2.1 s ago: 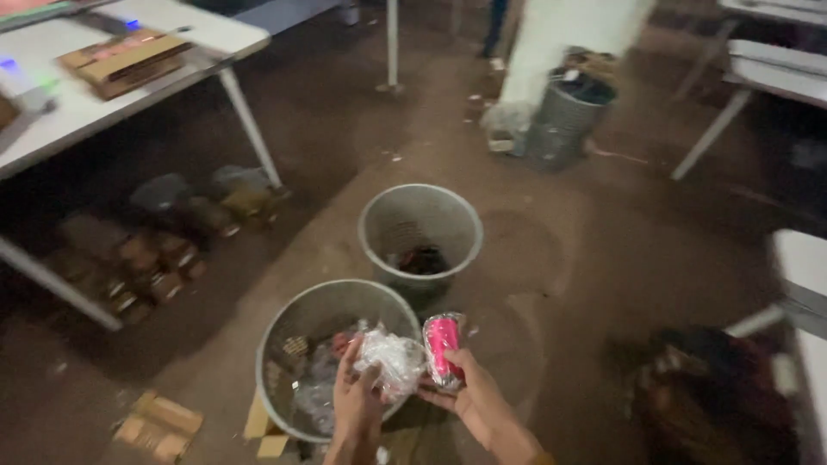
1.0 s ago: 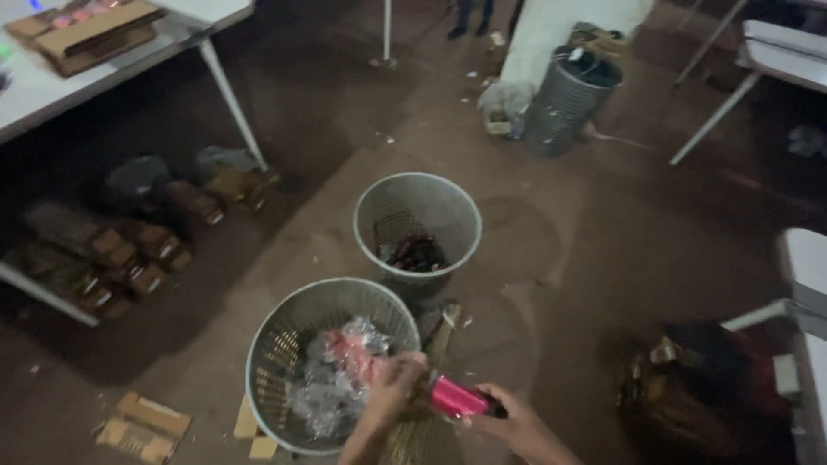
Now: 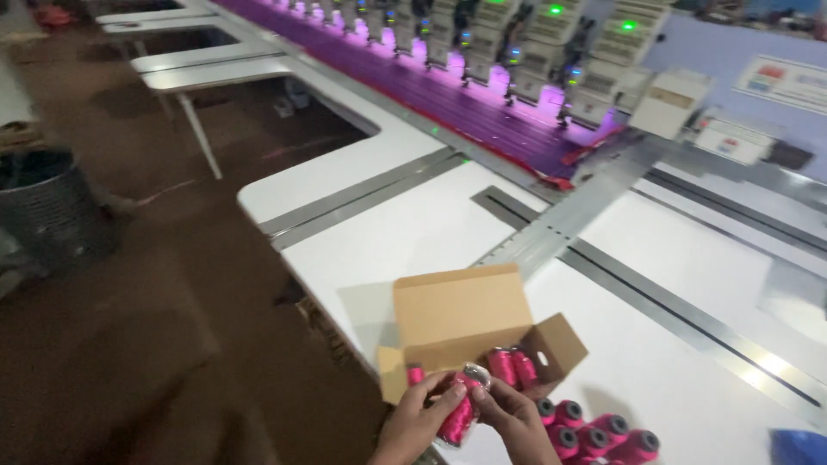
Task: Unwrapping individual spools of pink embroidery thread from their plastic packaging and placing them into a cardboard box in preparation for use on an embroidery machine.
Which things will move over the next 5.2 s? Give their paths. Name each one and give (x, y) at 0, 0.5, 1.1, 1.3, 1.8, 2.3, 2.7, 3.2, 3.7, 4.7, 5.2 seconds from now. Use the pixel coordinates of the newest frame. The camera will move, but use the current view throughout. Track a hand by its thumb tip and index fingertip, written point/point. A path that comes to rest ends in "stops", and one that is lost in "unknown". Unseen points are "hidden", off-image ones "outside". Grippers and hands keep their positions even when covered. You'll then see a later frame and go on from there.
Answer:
pink thread spool: (461, 406) (489, 400) (501, 435) (505, 439) (483, 462) (470, 458) (482, 463) (487, 455) (521, 455) (522, 448) hidden
crumpled clear plastic wrappers: hidden hidden hidden hidden (499, 419) (474, 413) (489, 414) (482, 410) (440, 400) (398, 451) (399, 437)
left hand: (462, 385)/(463, 371) (483, 371)/(496, 360) (510, 400)/(512, 397) (509, 399)/(522, 401) (481, 402)/(493, 414) (459, 403)/(470, 410) (482, 421)/(493, 456) (473, 415)/(474, 412) (432, 402)/(422, 398) (386, 413)/(400, 404) (388, 386)/(397, 389)
right hand: (473, 391)/(460, 373) (514, 382)/(503, 375) (523, 413)/(517, 402) (526, 420)/(522, 411) (511, 426)/(504, 422) (494, 459)/(479, 459) (509, 459)/(515, 460) outside/(489, 441) outside/(535, 439) (427, 376)/(428, 379) (422, 399)/(429, 403)

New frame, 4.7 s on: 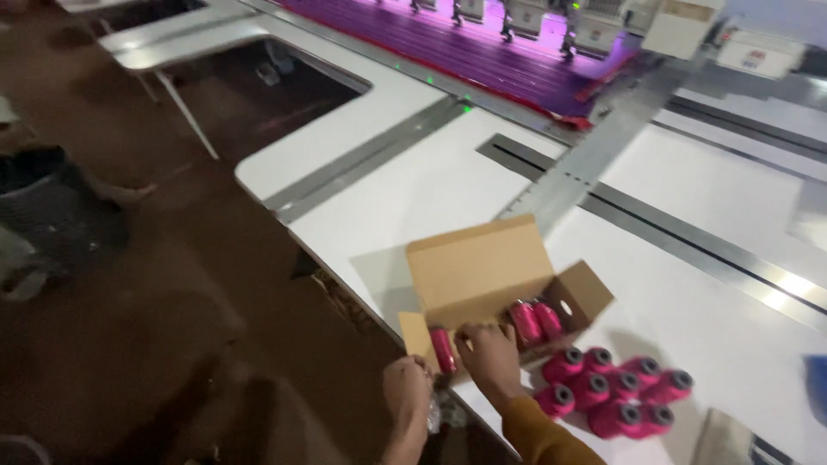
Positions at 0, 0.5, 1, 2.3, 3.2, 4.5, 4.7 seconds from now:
pink thread spool: (442, 349) (442, 342) (449, 329) (579, 391) (551, 388) (531, 407) (527, 416)
crumpled clear plastic wrappers: (433, 412) (433, 399) (432, 411) (512, 419) (521, 429) (492, 427) (489, 431)
left hand: (418, 377)/(431, 367) (417, 351)/(427, 353) (424, 336)/(420, 347) (542, 358)/(531, 361) (546, 359)/(554, 374) (504, 377)/(508, 389) (499, 383)/(509, 408)
right hand: (455, 338)/(455, 340) (451, 360)/(458, 363) (459, 330)/(463, 338) (600, 372)/(593, 359) (567, 365)/(551, 362) (531, 392)/(540, 361) (528, 411)/(535, 378)

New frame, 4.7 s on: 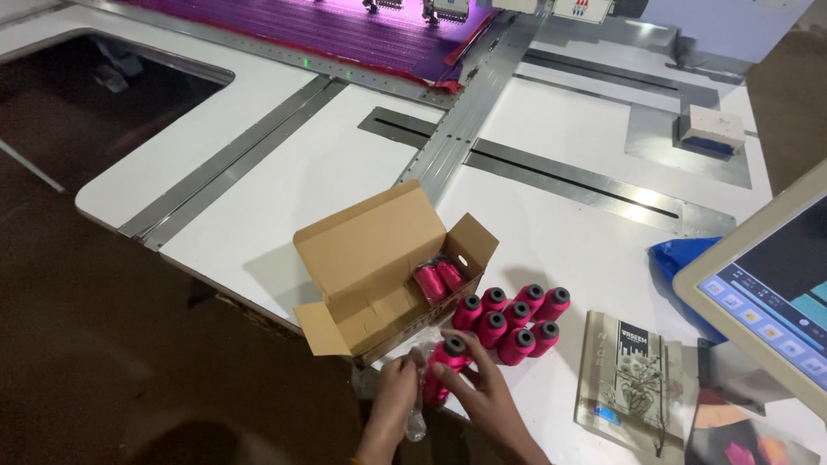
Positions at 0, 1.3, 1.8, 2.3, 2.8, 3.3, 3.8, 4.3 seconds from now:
pink thread spool: (442, 369) (492, 357) stops
pink thread spool: (429, 283) (429, 283) (430, 275) (403, 282) (436, 333) (461, 347) (463, 349) (465, 360)
crumpled clear plastic wrappers: (416, 394) (400, 367) (375, 378) (376, 369) (412, 386) (435, 394) (430, 406) (441, 414)
left hand: (416, 347)/(431, 367) (378, 316)/(386, 358) (380, 350)/(371, 337) (370, 306)/(383, 312) (428, 317)/(432, 304) (443, 323)/(442, 328) (448, 336)/(452, 334) (451, 338)/(450, 315)
right hand: (437, 365)/(440, 332) (455, 292)/(453, 297) (429, 277)/(443, 283) (428, 288)/(426, 288) (457, 313)/(454, 295) (466, 329)/(454, 322) (493, 326)/(470, 322) (481, 330)/(454, 331)

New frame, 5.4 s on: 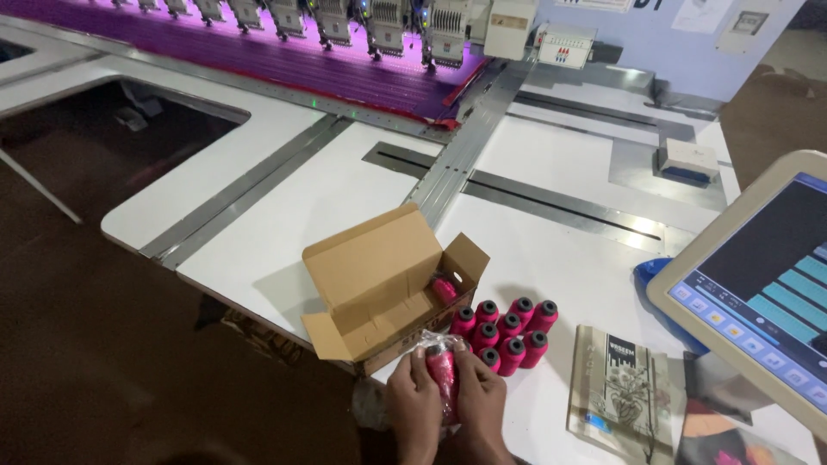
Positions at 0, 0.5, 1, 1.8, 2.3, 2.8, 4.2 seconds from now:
pink thread spool: (442, 378) (443, 369) (435, 359) (443, 365) (445, 351) (487, 380) (510, 381)
crumpled clear plastic wrappers: hidden (444, 421) (436, 415) (425, 407) (424, 382) (402, 383) (397, 391)
left hand: (419, 350)/(429, 353) (423, 342)/(433, 336) (412, 342)/(419, 340) (432, 332)/(445, 349) (410, 340)/(413, 344) (386, 351)/(398, 360) (384, 364)/(380, 347)
right hand: (457, 342)/(445, 354) (454, 339)/(444, 337) (450, 333)/(437, 346) (465, 324)/(465, 319) (429, 364)/(447, 331) (483, 400)/(505, 370) (448, 282)/(446, 285)

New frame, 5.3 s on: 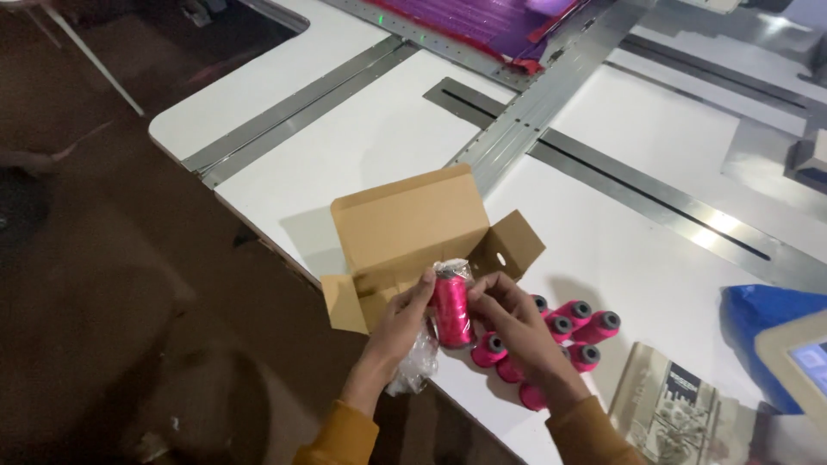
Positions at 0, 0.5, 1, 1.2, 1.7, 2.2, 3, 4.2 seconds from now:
pink thread spool: (452, 307) (480, 374) (452, 405) (447, 430) (480, 455) (506, 459) (541, 446) (593, 425)
crumpled clear plastic wrappers: (415, 366) (458, 418) (423, 458) outside outside outside outside (486, 423)
left hand: (431, 276)/(458, 297) (480, 344)/(457, 347) (439, 375)/(429, 357) (421, 388)/(435, 391) (450, 415)/(463, 415) (478, 414)/(484, 441) (496, 409)/(503, 417) (470, 418)/(473, 373)
right hand: (474, 294)/(470, 300) (488, 345)/(482, 318) (471, 384)/(454, 360) (465, 412)/(456, 384) (504, 438)/(486, 449) outside/(519, 434) outside/(576, 445) (594, 440)/(619, 420)

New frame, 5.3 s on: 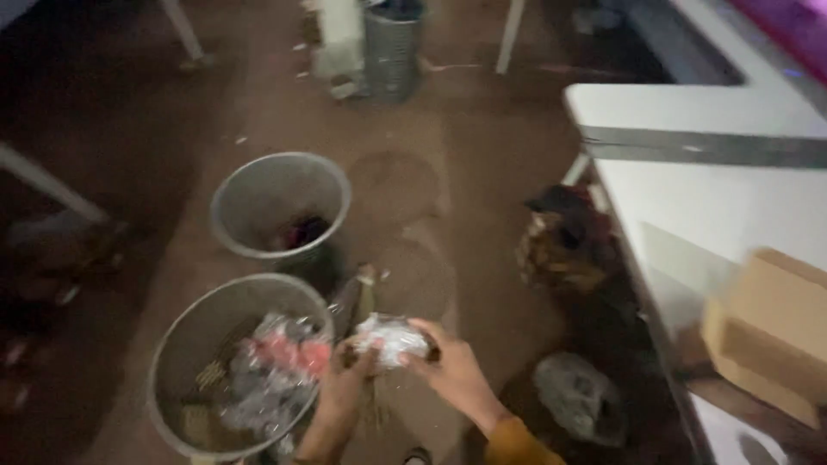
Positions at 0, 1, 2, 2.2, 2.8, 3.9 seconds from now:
crumpled clear plastic wrappers: (390, 341) (510, 274) hidden hidden hidden hidden
open cardboard box: (769, 333) (769, 333) (758, 416) (777, 420) outside outside
left hand: (382, 343)/(370, 335) (531, 313)/(533, 310) outside outside outside (816, 417)/(820, 417)
right hand: (408, 355)/(414, 322) (634, 410)/(617, 402) outside outside outside outside

